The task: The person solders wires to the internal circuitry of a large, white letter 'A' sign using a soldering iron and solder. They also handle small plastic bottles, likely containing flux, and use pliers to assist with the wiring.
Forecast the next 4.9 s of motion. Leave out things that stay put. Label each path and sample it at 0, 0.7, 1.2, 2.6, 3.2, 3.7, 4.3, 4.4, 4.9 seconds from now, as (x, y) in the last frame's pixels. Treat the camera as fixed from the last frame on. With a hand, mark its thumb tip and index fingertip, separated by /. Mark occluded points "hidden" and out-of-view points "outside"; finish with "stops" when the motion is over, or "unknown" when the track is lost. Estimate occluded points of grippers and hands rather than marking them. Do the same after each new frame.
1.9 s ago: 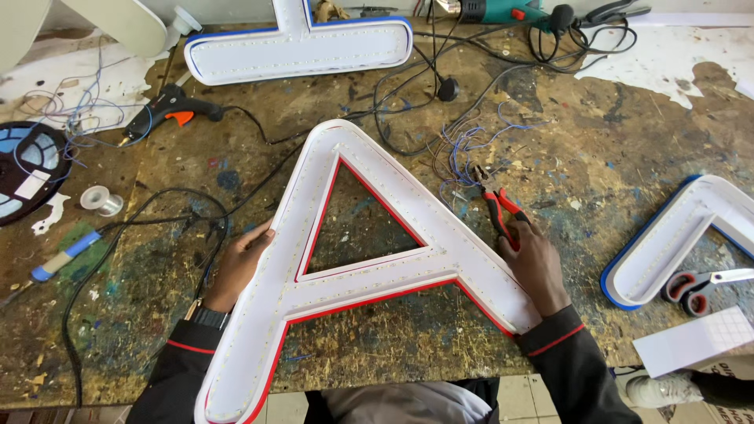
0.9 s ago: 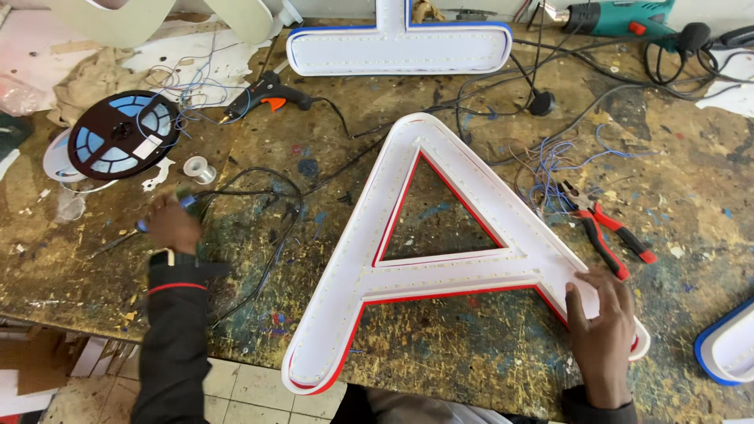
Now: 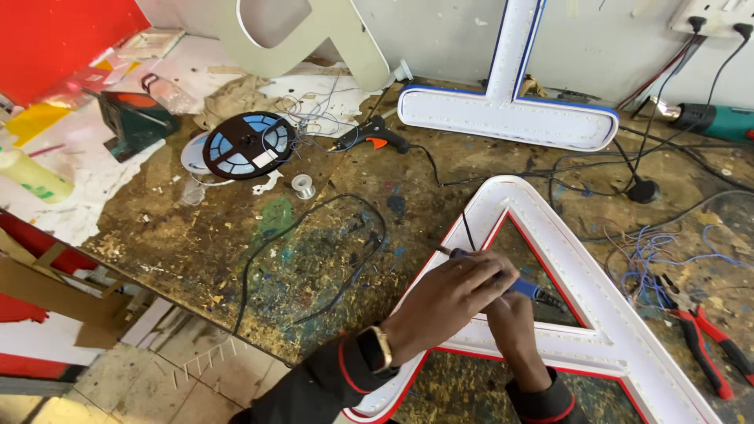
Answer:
blue soldering iron: (495, 272) (665, 160) outside (641, 302) (674, 297) (629, 291) (626, 272) (624, 273) (632, 268)
solder spool with orange label: (304, 186) (304, 186) (311, 177) (403, 288) (510, 306) (508, 359) (484, 269) (482, 259) (493, 258)
left hand: (484, 290)/(515, 273) (448, 241)/(424, 244) (320, 177)/(317, 178) (409, 294)/(399, 281) (517, 324)/(497, 302) (510, 382)/(518, 347) (499, 263)/(486, 260) (498, 256)/(485, 248) (506, 265)/(496, 250)
right hand: (487, 286)/(492, 293) (691, 143)/(673, 149) outside (621, 291)/(611, 293) (654, 288)/(643, 290) (605, 285)/(593, 284) (608, 281)/(590, 263) stops

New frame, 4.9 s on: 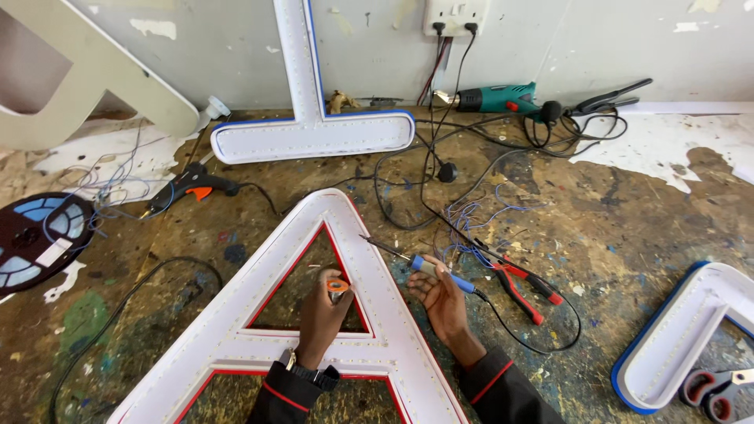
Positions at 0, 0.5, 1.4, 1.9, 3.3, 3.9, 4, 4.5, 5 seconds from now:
blue soldering iron: (426, 267) (429, 264) (372, 296) (353, 282) (341, 290) (332, 285) (326, 285) (303, 269) (298, 267)
small white plastic nozzle bottle: hidden hidden hidden hidden hidden (564, 218) (564, 218) (567, 211) (589, 198)
left hand: (353, 290)/(342, 277) (359, 293)/(341, 276) (382, 308)/(386, 291) (360, 296)/(362, 283) (372, 301)/(361, 260) (366, 298)/(362, 267) (359, 294)/(352, 262) (338, 286)/(336, 263) (331, 286)/(327, 264)
right hand: (439, 268)/(422, 257) (448, 267)/(425, 254) (385, 322)/(378, 294) (384, 327)/(379, 290) (392, 305)/(382, 329) (388, 308)/(381, 331) (387, 314)/(380, 331) (551, 224)/(553, 248) (575, 208)/(574, 203)

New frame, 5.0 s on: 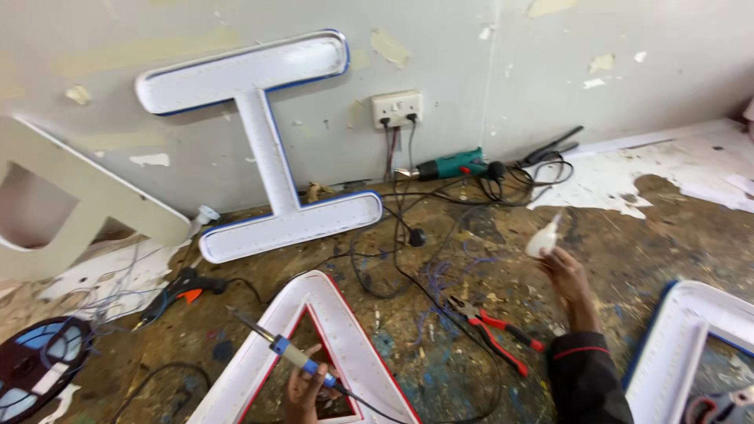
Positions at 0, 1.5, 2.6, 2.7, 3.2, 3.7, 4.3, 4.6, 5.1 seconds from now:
blue soldering iron: (291, 353) (296, 355) (301, 353) (301, 349) (301, 351) (301, 351) (304, 351) (304, 351) (308, 348)
small white plastic nozzle bottle: (542, 241) (534, 244) (532, 246) (521, 252) (551, 244) (537, 247) (526, 250) (536, 243) (570, 244)
right hand: (543, 251)/(542, 246) (535, 256)/(533, 248) (534, 259)/(537, 245) (528, 266)/(526, 249) (543, 253)/(551, 238) (535, 258)/(537, 250) (527, 263)/(526, 249) (540, 253)/(534, 243) (578, 250)/(571, 241)

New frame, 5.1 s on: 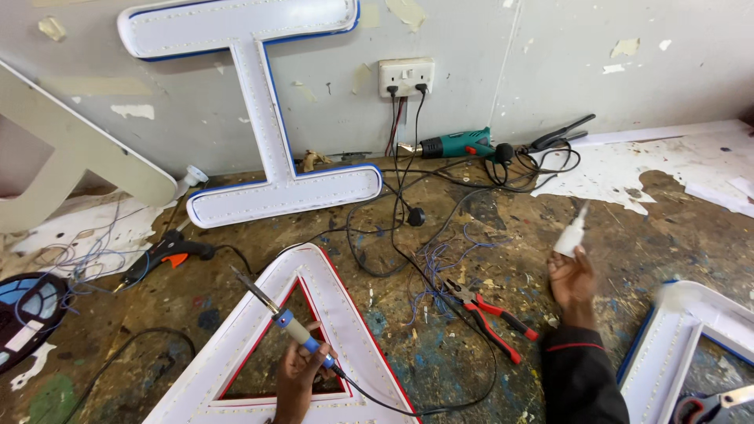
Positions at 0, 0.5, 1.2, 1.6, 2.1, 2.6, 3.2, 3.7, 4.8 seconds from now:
small white plastic nozzle bottle: (570, 238) (535, 237) (546, 260) stops
small white plastic nozzle bottle: hidden (609, 303) (608, 291) (595, 255) (583, 275) (580, 274) (580, 274) (579, 277) (586, 266)
right hand: (576, 244)/(570, 234) (538, 243)/(541, 240) (599, 298)/(622, 303) (582, 251)/(588, 250) (568, 280)/(609, 272) (524, 318)/(552, 300) (475, 310)/(490, 302) (566, 281)/(606, 274) (592, 273)/(598, 266)

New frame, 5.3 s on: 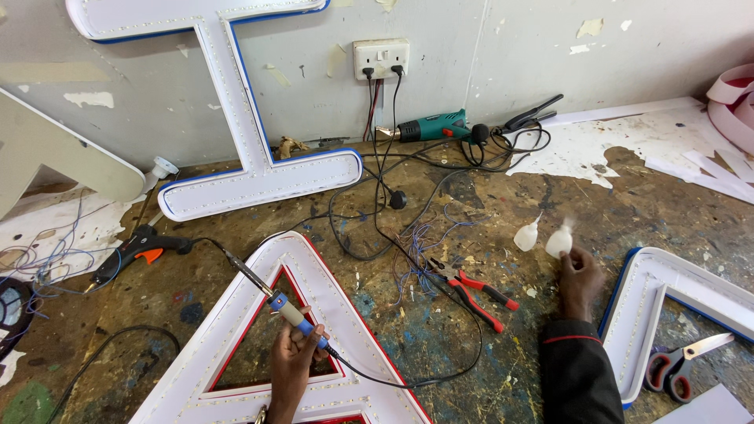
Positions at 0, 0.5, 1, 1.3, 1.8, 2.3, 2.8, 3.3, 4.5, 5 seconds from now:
right hand: (562, 251)/(570, 244) (557, 254)/(577, 238) (564, 252)/(570, 250) (559, 259)/(575, 244) (562, 253)/(570, 250) (561, 249)/(567, 249) (559, 258)/(568, 246) (560, 257)/(568, 249) (582, 259)/(608, 251) (538, 257)/(546, 258)

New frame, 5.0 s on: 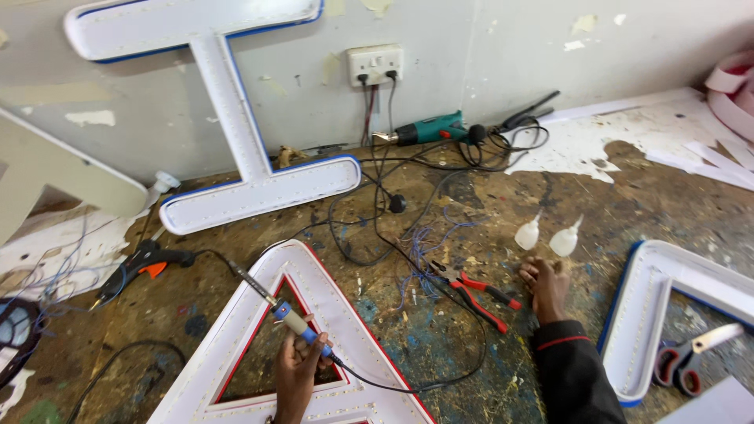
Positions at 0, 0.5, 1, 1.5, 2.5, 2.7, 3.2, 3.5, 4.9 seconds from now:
blue soldering iron: (292, 319) (292, 318) (293, 318) (295, 319) (310, 340) (309, 338) (319, 334) (314, 337) (369, 281)
solder spool with orange label: hidden hidden hidden hidden (302, 351) (302, 351) (302, 351) (302, 351) (309, 328)
left hand: (320, 335)/(314, 317) (321, 335)/(314, 316) (322, 335)/(315, 316) (325, 335)/(317, 315) (342, 348)/(335, 340) (343, 346)/(335, 335) (353, 344)/(345, 336) (349, 342)/(346, 342) (324, 340)/(305, 323)
right hand: (536, 255)/(544, 256) (531, 256)/(549, 248) (592, 254)/(643, 241) (562, 251)/(584, 234) (363, 377)/(355, 370) (382, 351)/(374, 358) (386, 354)/(378, 378) unknown

